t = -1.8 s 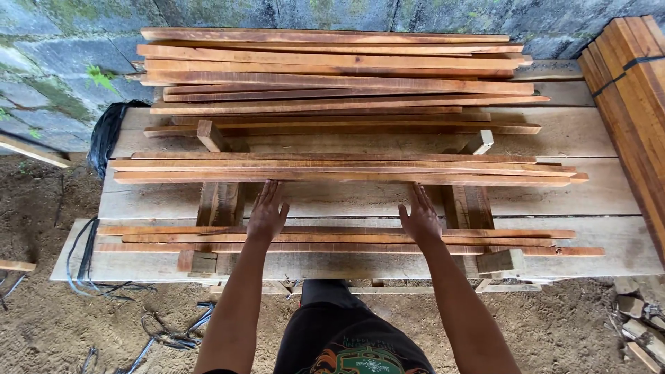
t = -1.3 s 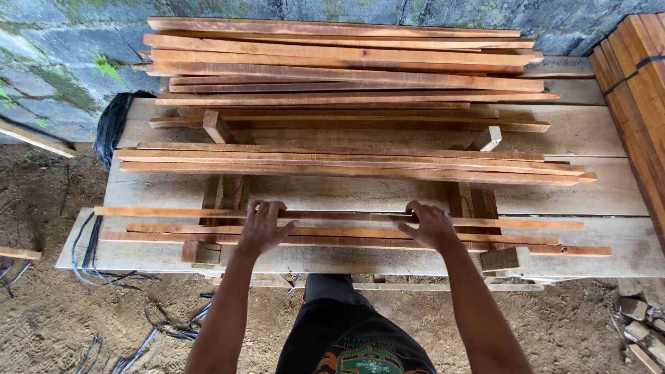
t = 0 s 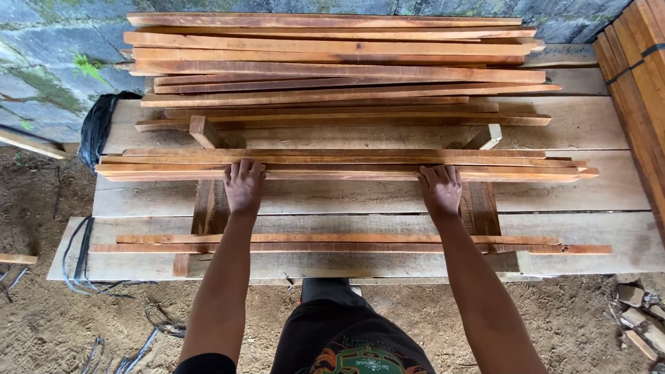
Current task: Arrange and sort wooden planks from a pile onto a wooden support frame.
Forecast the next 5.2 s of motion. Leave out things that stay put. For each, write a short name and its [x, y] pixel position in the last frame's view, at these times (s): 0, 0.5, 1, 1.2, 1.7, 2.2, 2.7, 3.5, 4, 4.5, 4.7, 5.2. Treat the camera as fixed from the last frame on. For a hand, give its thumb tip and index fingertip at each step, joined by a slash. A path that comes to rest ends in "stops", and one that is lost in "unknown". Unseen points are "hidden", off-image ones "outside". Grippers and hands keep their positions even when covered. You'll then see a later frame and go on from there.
shorter orange wooden slat: [338, 238] [341, 235] [335, 214] [339, 212] [338, 181] [338, 183] [338, 183] hidden hidden hidden hidden hidden
long reddish wooden slat: [350, 247] [350, 247] [350, 247] [350, 247] [350, 247] [348, 251] [345, 220] [347, 178] [346, 176] [344, 171] [343, 178] hidden
bunch of wooden slats: [346, 160] [346, 160] [346, 160] [346, 160] [346, 160] [346, 160] [346, 160] [346, 160] [346, 164] [344, 159] [343, 165] [331, 195]
left hand: [263, 176]/[260, 170] [296, 233]/[290, 229] [297, 221]/[286, 210] [300, 219]/[289, 210] [295, 203]/[284, 181] [285, 255]/[276, 241] [282, 223]/[278, 210] [267, 177]/[260, 174] [297, 191]/[293, 149] [293, 183]/[291, 142] [293, 185]/[290, 146] [280, 197]/[287, 182]
right hand: [416, 174]/[422, 169] [382, 227]/[393, 233] [385, 219]/[393, 209] [386, 218]/[394, 205] [391, 215]/[399, 181] [398, 257]/[405, 240] [400, 225]/[403, 212] [424, 179]/[429, 179] [380, 189]/[373, 145] [379, 183]/[383, 142] [384, 183]/[387, 145] [384, 192]/[384, 188]

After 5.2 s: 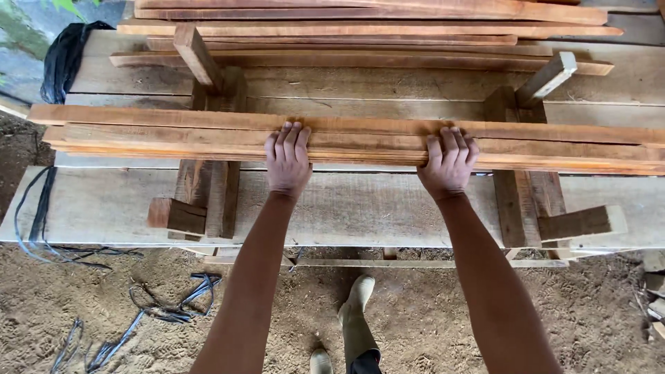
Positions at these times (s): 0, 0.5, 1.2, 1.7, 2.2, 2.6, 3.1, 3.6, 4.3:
shorter orange wooden slat: hidden hidden hidden hidden [363, 137] [361, 157] [353, 203] [362, 204] [353, 204]
bunch of wooden slats: [364, 140] [366, 125] [372, 102] stops
left hand: [299, 143]/[309, 123] [302, 128]/[312, 110] [306, 102]/[313, 81] [315, 106]/[312, 84] [307, 151]/[309, 124] [314, 169]/[305, 148] [313, 220]/[314, 198] [299, 196]/[296, 195] [287, 85]/[280, 60]
right hand: [427, 140]/[430, 133] [425, 125]/[432, 113] [409, 115]/[431, 86] [413, 111]/[430, 83] [422, 152]/[429, 129] [419, 173]/[426, 152] [401, 203]/[405, 200] [440, 199]/[445, 196] [477, 91]/[490, 62]

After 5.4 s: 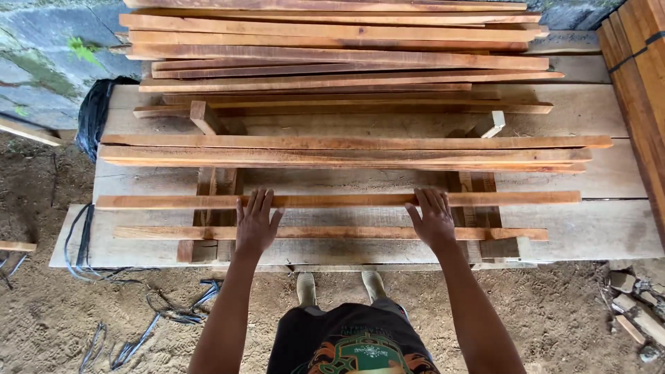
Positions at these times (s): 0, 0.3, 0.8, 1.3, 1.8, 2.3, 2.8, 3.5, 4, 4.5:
orange-brown wooden slat: hidden hidden hidden hidden hidden hidden hidden [349, 160] [343, 189] [341, 212]
long reddish wooden slat: [339, 201] [339, 225] [337, 231] [341, 232] stops
left hand: [281, 210]/[271, 191] [280, 228]/[271, 215] [266, 236]/[257, 225] [273, 252]/[260, 223] [261, 241]/[260, 228] [320, 239]/[324, 227] [266, 242]/[263, 225] [269, 171]/[265, 151] [261, 199]/[257, 180] [255, 213]/[255, 205]
right hand: [404, 203]/[414, 188] [412, 222]/[416, 218] [423, 232]/[430, 226] [418, 245]/[430, 223] [432, 245]/[432, 226] [393, 238]/[394, 233] [446, 241]/[443, 232] [434, 172]/[439, 150] [424, 198]/[433, 182] [437, 217]/[436, 210]

